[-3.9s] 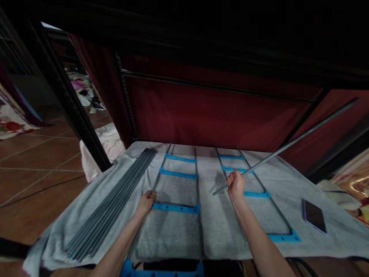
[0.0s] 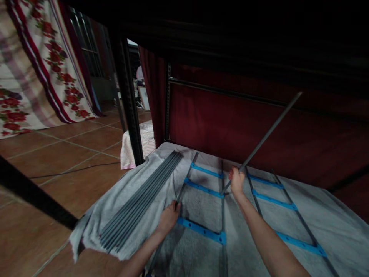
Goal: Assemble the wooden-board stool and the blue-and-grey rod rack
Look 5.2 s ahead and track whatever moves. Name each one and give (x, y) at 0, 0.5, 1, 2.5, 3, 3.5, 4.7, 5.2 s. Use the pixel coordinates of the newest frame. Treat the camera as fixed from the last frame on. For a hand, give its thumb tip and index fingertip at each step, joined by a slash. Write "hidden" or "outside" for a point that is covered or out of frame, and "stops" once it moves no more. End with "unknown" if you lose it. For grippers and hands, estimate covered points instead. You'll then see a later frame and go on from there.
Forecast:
ladder-shaped rack side frame with blue brackets: (204, 189) (203, 190) (201, 180) (199, 171) (201, 171) (194, 176) (185, 175) (185, 175)
ladder-shaped rack side frame with blue brackets: (274, 202) (274, 202) (274, 202) (283, 195) (286, 200) (287, 204) stops
grey metal rod: (258, 146) (251, 146) (268, 158) (250, 197) (246, 199) (239, 205) (232, 204) (232, 204)
left hand: (178, 204)/(177, 206) (159, 205)/(162, 205) (179, 202)/(174, 202) (177, 193)/(166, 185) (183, 191)/(172, 184) (180, 202)/(171, 194) unknown
right hand: (233, 167)/(234, 175) (227, 195)/(229, 192) (218, 204)/(216, 199) (292, 259)/(288, 253) (290, 255)/(288, 252) (279, 252)/(282, 246) (241, 239)/(239, 228) (243, 239)/(240, 229)

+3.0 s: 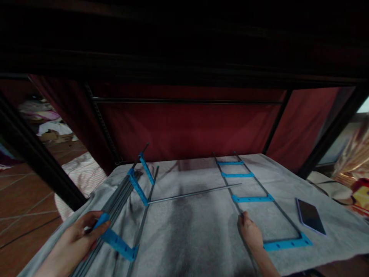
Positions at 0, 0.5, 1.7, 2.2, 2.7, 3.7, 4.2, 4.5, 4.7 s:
ladder-shaped rack side frame with blue brackets: (138, 189) (128, 198) (130, 199) (130, 199) (130, 199) (129, 201) stops
grey metal rod: (196, 193) (193, 202) stops
grey metal rod: hidden hidden hidden (106, 175) (204, 206) (208, 175) (191, 176) stops
left hand: (111, 223)/(104, 219) (106, 237)/(101, 232) unknown
right hand: (243, 220)/(243, 218) (237, 223)/(239, 216) (207, 231)/(205, 221) (207, 230)/(204, 221) (214, 208)/(208, 200) (192, 177)/(192, 178) (180, 179)/(181, 180) stops

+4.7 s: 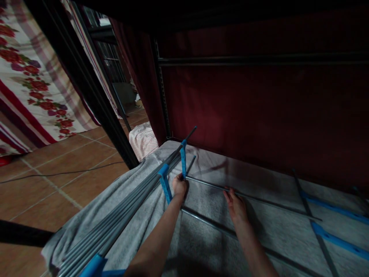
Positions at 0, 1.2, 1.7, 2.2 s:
grey metal rod: (247, 195) (241, 194) (238, 192) (236, 192)
left hand: (184, 182)/(186, 174) (186, 175)/(186, 174) stops

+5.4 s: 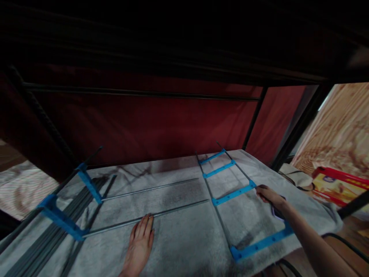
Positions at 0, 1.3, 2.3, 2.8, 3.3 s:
ladder-shaped rack side frame with blue brackets: (219, 169) (205, 192) (206, 183) (214, 187) (218, 189)
left hand: (152, 233)/(153, 217) (151, 224)/(163, 215) (217, 196)/(215, 186) (220, 197)/(222, 193) (188, 213)/(194, 209)
right hand: (254, 190)/(258, 194) (252, 233)/(245, 216) (244, 236)/(244, 239) unknown

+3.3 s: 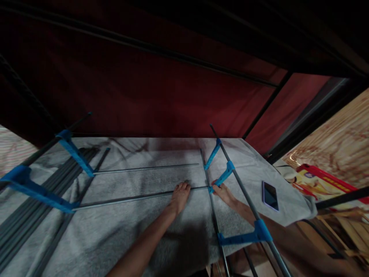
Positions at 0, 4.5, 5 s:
ladder-shaped rack side frame with blue brackets: (223, 177) hidden (210, 180)
grey metal rod: (147, 196) (131, 201) (131, 201)
grey metal rod: (149, 168) (144, 174) (147, 173)
left hand: (186, 194)/(191, 190) (173, 174)/(178, 173) (174, 174)/(176, 167)

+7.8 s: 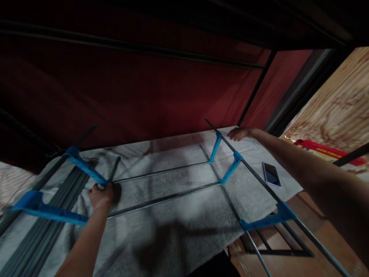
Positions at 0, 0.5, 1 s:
ladder-shaped rack side frame with blue brackets: hidden (58, 220) (66, 215)
right hand: (233, 122)/(227, 127) (227, 177)/(223, 176) (223, 188)/(224, 185)

